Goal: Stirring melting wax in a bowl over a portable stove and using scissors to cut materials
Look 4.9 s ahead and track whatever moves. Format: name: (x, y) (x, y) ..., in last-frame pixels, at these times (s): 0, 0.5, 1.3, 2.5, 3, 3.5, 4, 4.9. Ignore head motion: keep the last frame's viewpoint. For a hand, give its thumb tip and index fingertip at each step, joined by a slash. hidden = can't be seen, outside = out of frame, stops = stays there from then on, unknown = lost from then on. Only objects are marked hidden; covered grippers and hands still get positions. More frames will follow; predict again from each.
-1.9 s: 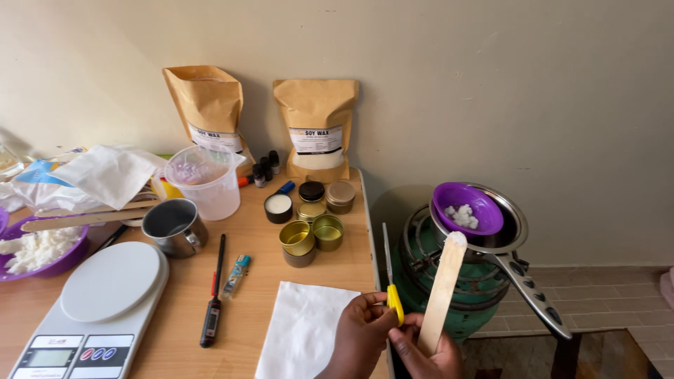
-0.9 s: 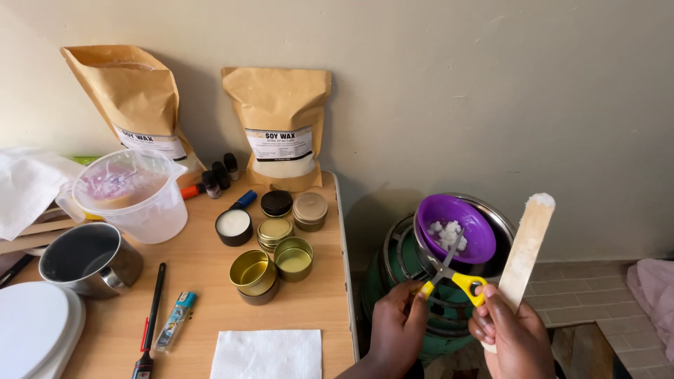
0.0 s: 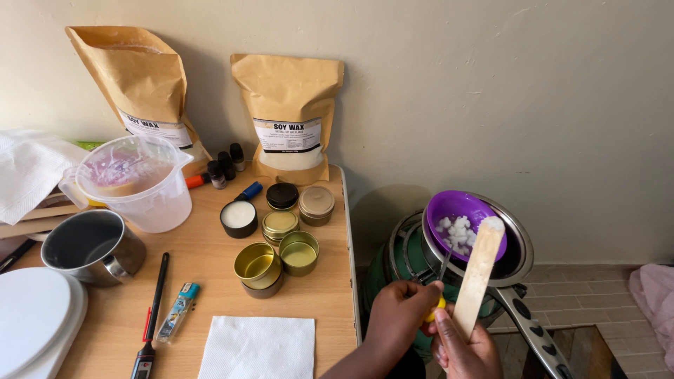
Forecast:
yellow-handled scissors: (439, 290) (441, 281) (408, 266) (375, 262) (391, 253) (390, 257) (390, 254) (392, 246)
wooden stirring stick: (474, 284) (477, 290) (489, 300) (398, 242) (431, 263) (425, 308) (462, 293) (535, 263)
left hand: (441, 285)/(433, 307) (447, 293)/(426, 297) (389, 261)/(381, 292) (380, 254)/(376, 268) (373, 248)/(370, 260) (370, 251)/(377, 262) (367, 249)/(374, 262) (367, 241)/(365, 259)
right hand: (442, 314)/(437, 311) (452, 320)/(437, 308) (464, 324)/(446, 314) (381, 263)/(376, 262) (416, 291)/(406, 278) (414, 332)/(403, 321) unknown

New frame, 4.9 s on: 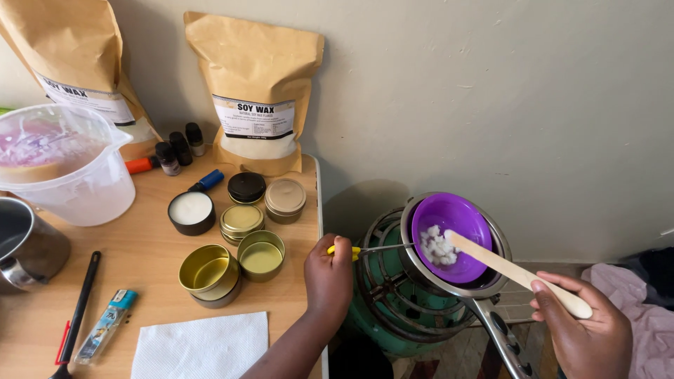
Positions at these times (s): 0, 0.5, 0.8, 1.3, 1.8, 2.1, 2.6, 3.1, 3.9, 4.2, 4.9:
wooden stirring stick: (516, 274) (536, 270) (536, 262) (509, 245) (515, 232) (512, 244) (498, 229) (521, 223) (494, 229) (514, 229) (522, 235)
right hand: (538, 282)/(540, 272) (561, 270)/(558, 264) (567, 263)/(568, 255) (542, 243)/(536, 238) (545, 236)/(546, 227) (536, 229)/(546, 223) (521, 213)/(528, 218) (553, 204)/(559, 219) (518, 213)/(526, 227) (548, 215)/(556, 231) (556, 222)/(556, 238)

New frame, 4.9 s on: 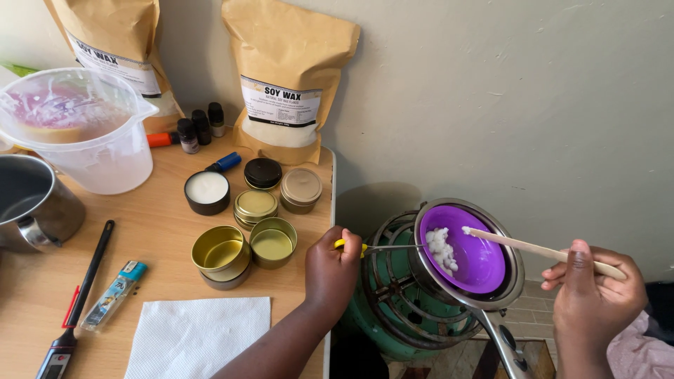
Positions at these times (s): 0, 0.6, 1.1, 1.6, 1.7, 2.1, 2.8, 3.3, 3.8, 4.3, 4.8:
yellow-handled scissors: (374, 247) (374, 246) (374, 247) (375, 248) (375, 248) (374, 247) (382, 248) (381, 243) (379, 260) (370, 235) outside
wooden stirring stick: (541, 251) (521, 254) (525, 262) (533, 258) (530, 256) (524, 263) (513, 273) (512, 274) (510, 273) (510, 275) (518, 276)
left hand: (347, 235)/(346, 258) (347, 234)/(345, 258) (347, 235)/(343, 258) (352, 228)/(350, 255) (353, 227)/(352, 253) (352, 227)/(349, 254) (373, 233)/(360, 257) (353, 242)/(363, 248) (357, 241)/(364, 245) (338, 223)/(350, 223) (272, 265)/outside
right hand: (579, 241)/(577, 258) (570, 246)/(555, 251) (568, 255)/(557, 257) (573, 253)/(565, 252) (567, 252)/(560, 250) (560, 257)/(553, 256) (551, 267)/(541, 264) (549, 269)/(538, 266) (548, 268)/(537, 264) (545, 267)/(534, 264) (554, 273)/(545, 266)

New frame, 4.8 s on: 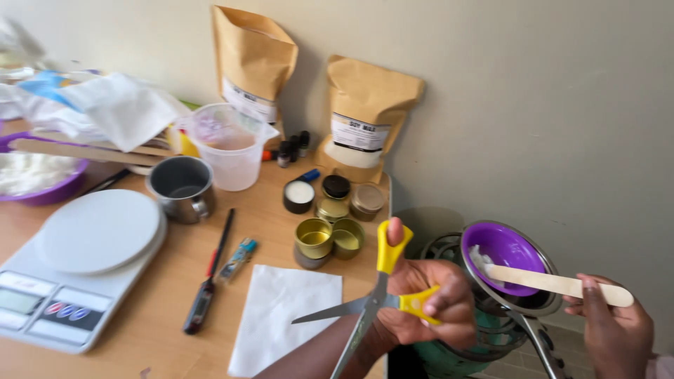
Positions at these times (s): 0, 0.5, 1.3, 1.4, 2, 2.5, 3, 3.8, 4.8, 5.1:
yellow-handled scissors: (376, 301) outside (452, 268) (456, 254) (450, 241) (455, 242) (470, 254) (463, 250) (451, 248) (447, 244)
wooden stirring stick: (556, 284) (576, 294) (592, 317) (592, 312) (546, 263) (556, 255) (559, 255) (553, 255) (562, 268) (556, 268)
left hand: (393, 222)/(425, 310) (332, 291)/outside (415, 234)/(434, 277) (431, 223)/(434, 258) (428, 226)/(414, 232) (442, 230)/(419, 229) (470, 245)/(433, 233) (457, 234)/(432, 236) (422, 237)/(419, 229) (419, 236)/(416, 229)
right hand: (589, 282)/(581, 277) (605, 295)/(599, 287) (629, 332)/(625, 317) (630, 330)/(624, 316) (568, 272)/(567, 263) (580, 261)/(578, 256) (583, 259)/(580, 256) (576, 260)/(574, 256) (588, 274)/(584, 268) (581, 272)/(576, 268)

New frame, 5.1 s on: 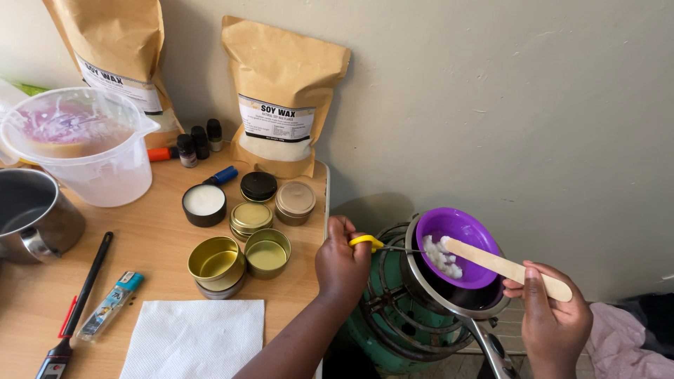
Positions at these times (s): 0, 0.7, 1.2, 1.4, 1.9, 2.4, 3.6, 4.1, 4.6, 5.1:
wooden stirring stick: (505, 267) (496, 289) (509, 272) (501, 275) (524, 272) (508, 277) (535, 286) (530, 269) (518, 279) (514, 278)
purple bowl with a little wax: (458, 248) (460, 262) (464, 265) (464, 261) (465, 258) (462, 260) (464, 273) (463, 267) (463, 273) (463, 272)
left hand: (354, 241)/(351, 233) (356, 239)/(352, 233) (366, 242)/(360, 237) (368, 243)/(361, 238) (369, 243)/(362, 238) (368, 244)/(363, 239) (368, 247)/(365, 240) stops
right hand: (532, 271)/(526, 265) (524, 288)/(515, 284) (539, 274)/(531, 271) (532, 274)/(522, 270) (550, 276)/(543, 269) (535, 273)/(523, 270) (562, 278)/(564, 274) (555, 251)/(553, 258) (556, 266)/(551, 271) (558, 269)/(549, 274)

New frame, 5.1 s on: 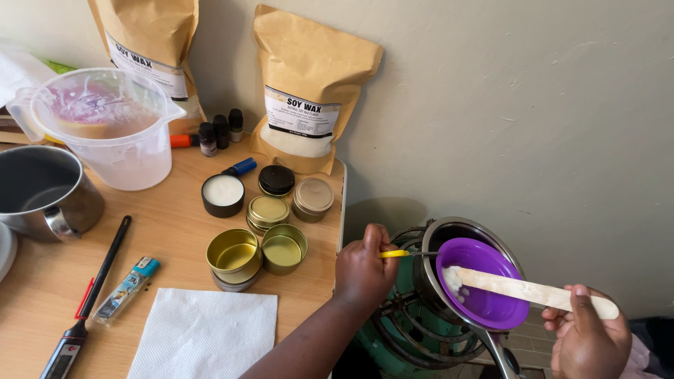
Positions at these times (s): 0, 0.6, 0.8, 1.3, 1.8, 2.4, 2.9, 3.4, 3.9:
wooden stirring stick: (532, 293) (576, 319) (573, 314) (529, 298) (529, 289) (562, 292) (545, 297) (530, 298) (518, 298)
purple bowl with a little wax: (482, 283) (482, 284) (481, 284) (480, 274) (477, 259) (475, 259) (475, 261) (475, 263) (474, 277)
right hand: (580, 287)/(570, 291) (639, 324)/(625, 319) (626, 320)/(613, 314) (564, 298)/(558, 295) (557, 292)/(553, 289) (592, 297)/(579, 294) (580, 301)/(569, 295) (569, 301)/(555, 296) (564, 298)/(550, 295)

